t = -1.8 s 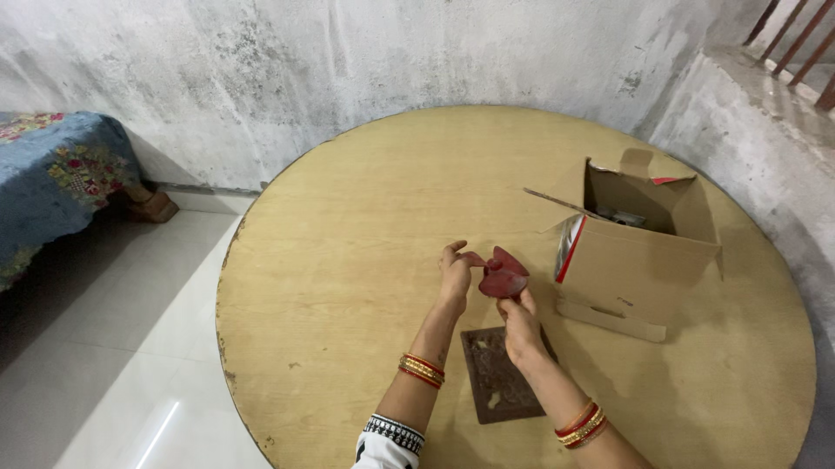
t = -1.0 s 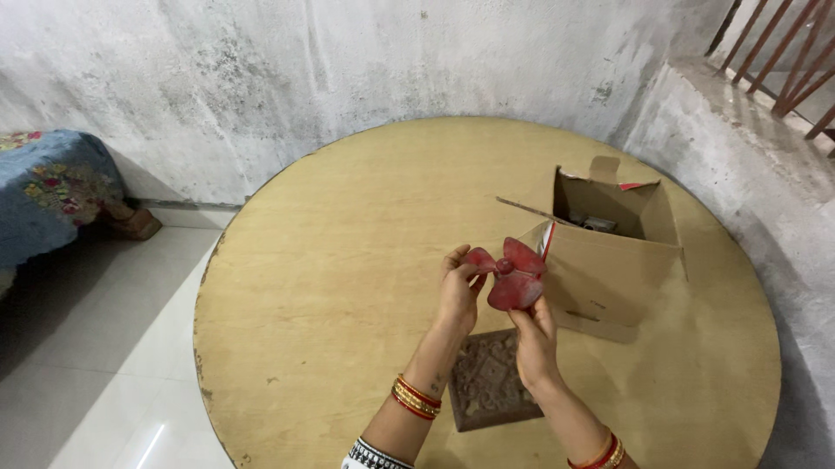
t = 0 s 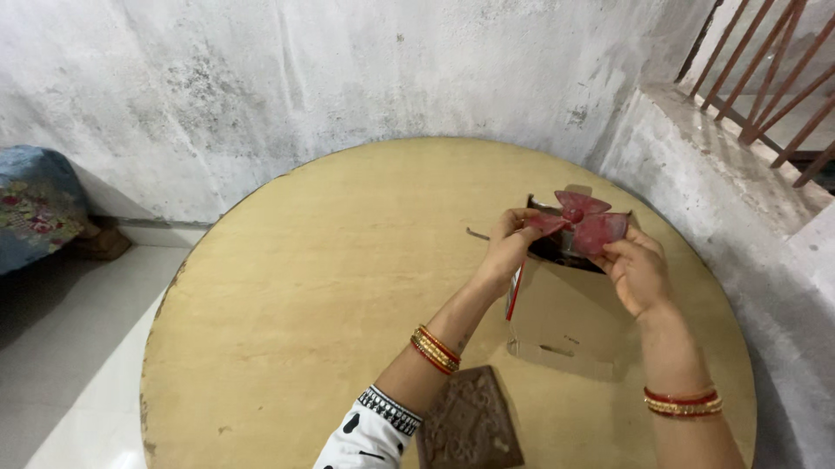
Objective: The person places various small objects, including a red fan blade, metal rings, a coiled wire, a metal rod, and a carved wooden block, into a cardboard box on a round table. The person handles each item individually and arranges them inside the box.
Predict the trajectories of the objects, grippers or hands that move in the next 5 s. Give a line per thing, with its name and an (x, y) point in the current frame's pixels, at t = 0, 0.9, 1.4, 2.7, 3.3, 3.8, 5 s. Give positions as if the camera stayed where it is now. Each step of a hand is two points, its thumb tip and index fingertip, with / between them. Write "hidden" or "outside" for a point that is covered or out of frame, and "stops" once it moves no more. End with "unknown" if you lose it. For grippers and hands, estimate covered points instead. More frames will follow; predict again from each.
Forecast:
red three-blade fan: (574, 218) (576, 231) (574, 229) (576, 243) (579, 241) (572, 248) (572, 248)
left hand: (540, 229)/(540, 213) (559, 241)/(564, 235) (557, 237)/(564, 226) (555, 231)/(560, 224) (564, 244)/(558, 232) (553, 289)/(560, 263) (452, 413)/(426, 371)
right hand: (609, 242)/(593, 218) (604, 243)/(591, 234) (597, 251)/(586, 243) (617, 235)/(612, 219) (608, 232)/(602, 214) (599, 273)/(592, 257) (509, 415)/(510, 387)

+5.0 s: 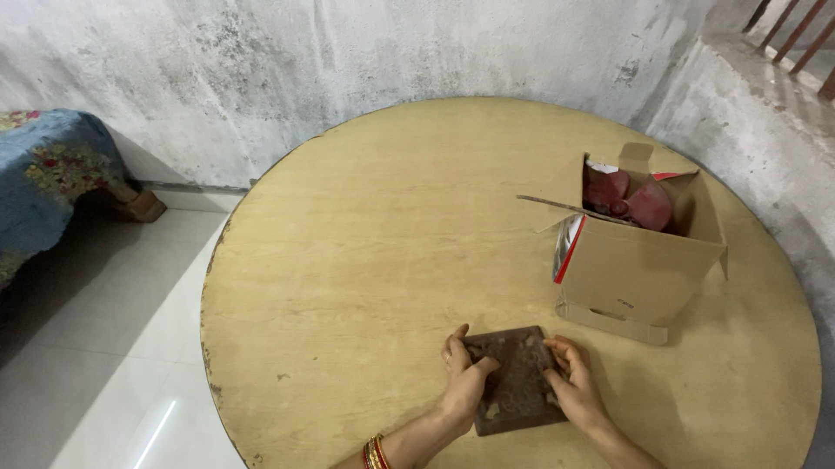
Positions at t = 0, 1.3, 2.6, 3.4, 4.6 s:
carved brown square block: (514, 379) (521, 374) (526, 378) (658, 319) (723, 258)
left hand: (493, 362)/(465, 324) (474, 358)/(462, 330) (474, 353)/(477, 330) (557, 275)/(567, 250) (580, 260)/(582, 238)
right hand: (545, 368)/(546, 342) (566, 368)/(566, 344) (575, 362)/(561, 349) (729, 319)/(710, 294) (793, 263)/(779, 244)

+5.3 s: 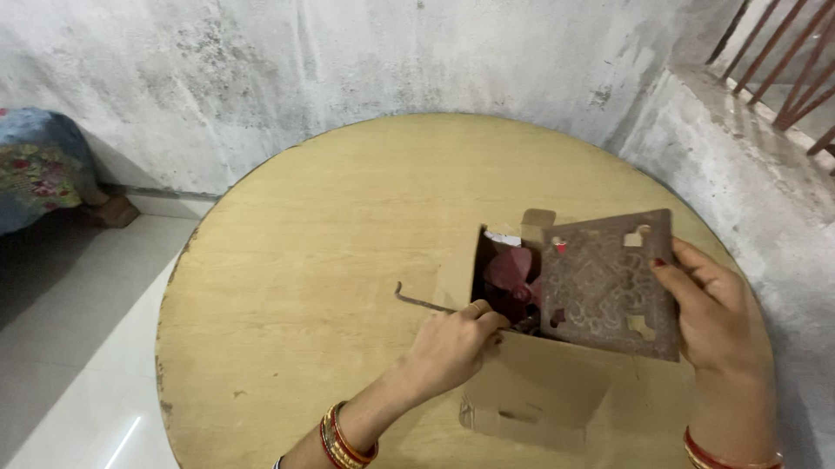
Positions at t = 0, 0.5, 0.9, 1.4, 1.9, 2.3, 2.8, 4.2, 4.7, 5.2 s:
red three-blade fan: (518, 281) (518, 281) (532, 290) (526, 299) (526, 299) (524, 296) (517, 295) (507, 297) (515, 291) (520, 297)
carved brown square block: (609, 284) (604, 256) (616, 268) (594, 271) (597, 282) (589, 297) (570, 288) (556, 302) (569, 282) (585, 291)
left hand: (497, 343)/(500, 324) (504, 254)/(500, 222) (535, 284)/(527, 251) (571, 223)/(578, 238) (591, 242)/(578, 232) (546, 281)/(553, 265) (504, 276)/(531, 279) (499, 269)/(506, 257) (501, 293)/(500, 287) (504, 289)/(503, 281)
right hand: (660, 268)/(649, 244) (665, 249)/(655, 219) (645, 278)/(658, 243) (605, 281)/(615, 259) (602, 283)/(625, 263) (602, 283)/(614, 267) (560, 275)/(552, 255) (554, 286)/(541, 263) (581, 271)/(569, 257) (611, 292)/(596, 273)

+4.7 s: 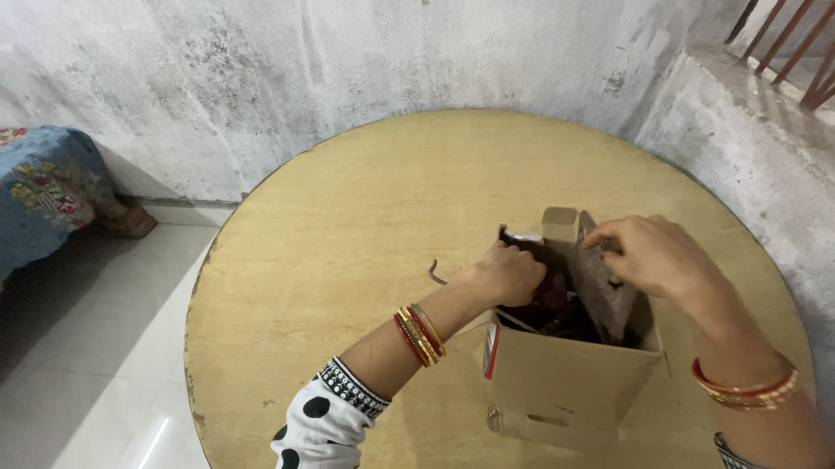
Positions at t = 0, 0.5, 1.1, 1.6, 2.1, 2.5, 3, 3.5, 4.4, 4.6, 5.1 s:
red three-blade fan: (543, 289) (548, 295) (545, 296) (545, 296) (541, 296) (550, 288) (550, 293) (544, 308) stops
carved brown square block: (601, 279) (620, 286) (604, 303) (615, 311) hidden hidden hidden (629, 328) stops
thin hooked metal rod: (498, 311) (498, 311) (498, 311) (498, 311) (498, 311) (498, 311) (498, 311) (498, 311) (498, 311) (498, 311) (518, 296)
dark rusty metal pipe: hidden hidden (576, 322) (576, 322) (576, 322) (576, 322) (576, 322) (576, 322) (576, 322) (573, 316) (568, 304)
left hand: (527, 292)/(525, 285) (530, 287)/(529, 279) (522, 275)/(529, 260) (522, 274)/(527, 260) (524, 264)/(524, 246) (527, 260)/(525, 243) (520, 267)/(514, 266) (518, 267)/(515, 264) (516, 266)/(517, 257) (518, 262)/(519, 253) (545, 275)/(546, 252)
right hand: (612, 267)/(598, 252) (645, 287)/(627, 267) (597, 281)/(591, 255) (614, 278)/(593, 259) (563, 288)/(556, 283) (575, 256)/(560, 253) (570, 269)/(561, 261) (545, 326)/(532, 319) (543, 326)/(533, 327) (536, 335)/(553, 333) (549, 292)/(531, 298)

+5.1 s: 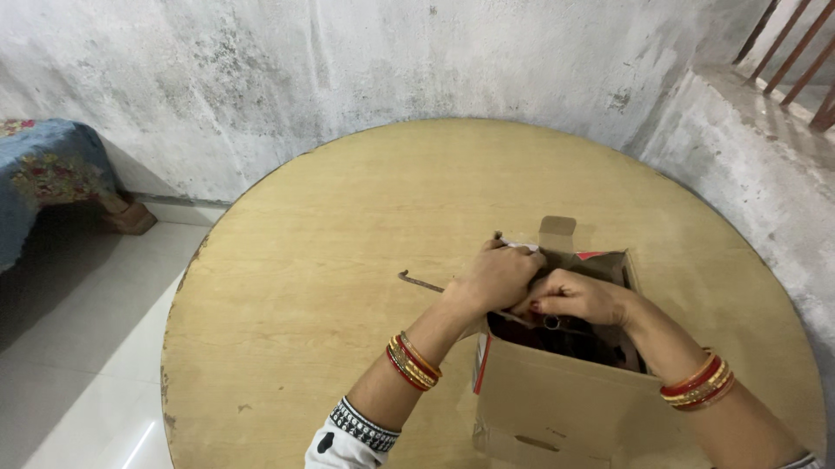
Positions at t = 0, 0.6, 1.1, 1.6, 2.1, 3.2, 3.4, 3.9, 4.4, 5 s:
thin hooked metal rod: (501, 313) (498, 317) (499, 313) (501, 344) (501, 346) (489, 335) stops
dark rusty metal pipe: (552, 323) (555, 322) (539, 299) (532, 303) (559, 353) stops
left hand: (533, 292)/(535, 269) (522, 286)/(524, 276) (514, 281)/(530, 253) (503, 312)/(516, 256) (501, 325)/(520, 267) (503, 304)/(518, 254) (502, 300)/(515, 253) (504, 292)/(520, 246) (505, 295)/(523, 243) (510, 273)/(530, 238)
right hand: (536, 310)/(518, 316) (562, 336)/(519, 323) (542, 315)/(533, 297) (540, 294)/(536, 293) (540, 274)/(559, 303) (593, 290)/(577, 246) (595, 304)/(579, 253) (602, 286)/(576, 260) (604, 279)/(581, 254) (601, 263)/(577, 246)

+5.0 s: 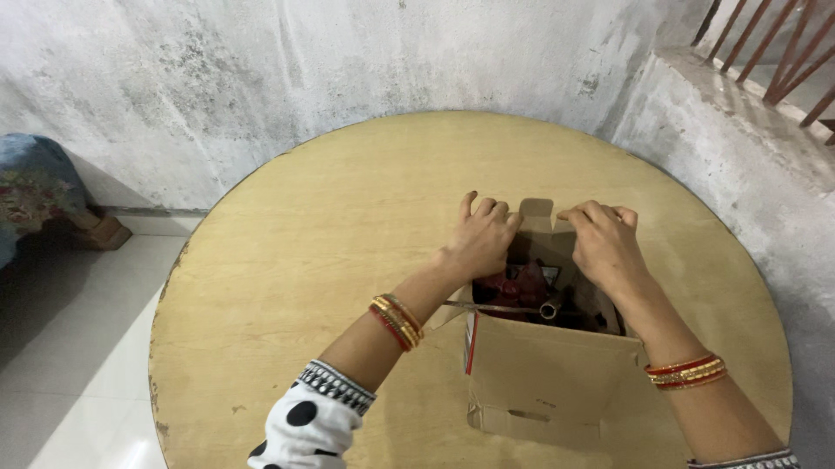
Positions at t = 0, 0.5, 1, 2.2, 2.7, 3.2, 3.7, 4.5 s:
thin hooked metal rod: (483, 307) (491, 310) (510, 222) (494, 202) (486, 212) stops
dark rusty metal pipe: (549, 310) (549, 310) (549, 310) (564, 264) (582, 240) (575, 240) (594, 234) (595, 228)
left hand: (499, 249)/(516, 214) (496, 327)/(490, 312) (503, 205)/(503, 208) (550, 215)/(546, 190) (550, 231)/(573, 194) (537, 246)/(562, 190) (547, 250)/(571, 231) (515, 281)/(524, 270)
right hand: (585, 233)/(562, 218) (584, 234)/(561, 220) (574, 239)/(563, 221) (561, 233)/(556, 202) (591, 215)/(605, 196) (596, 212)/(584, 206) (604, 223)/(590, 208) (578, 277)/(564, 267)

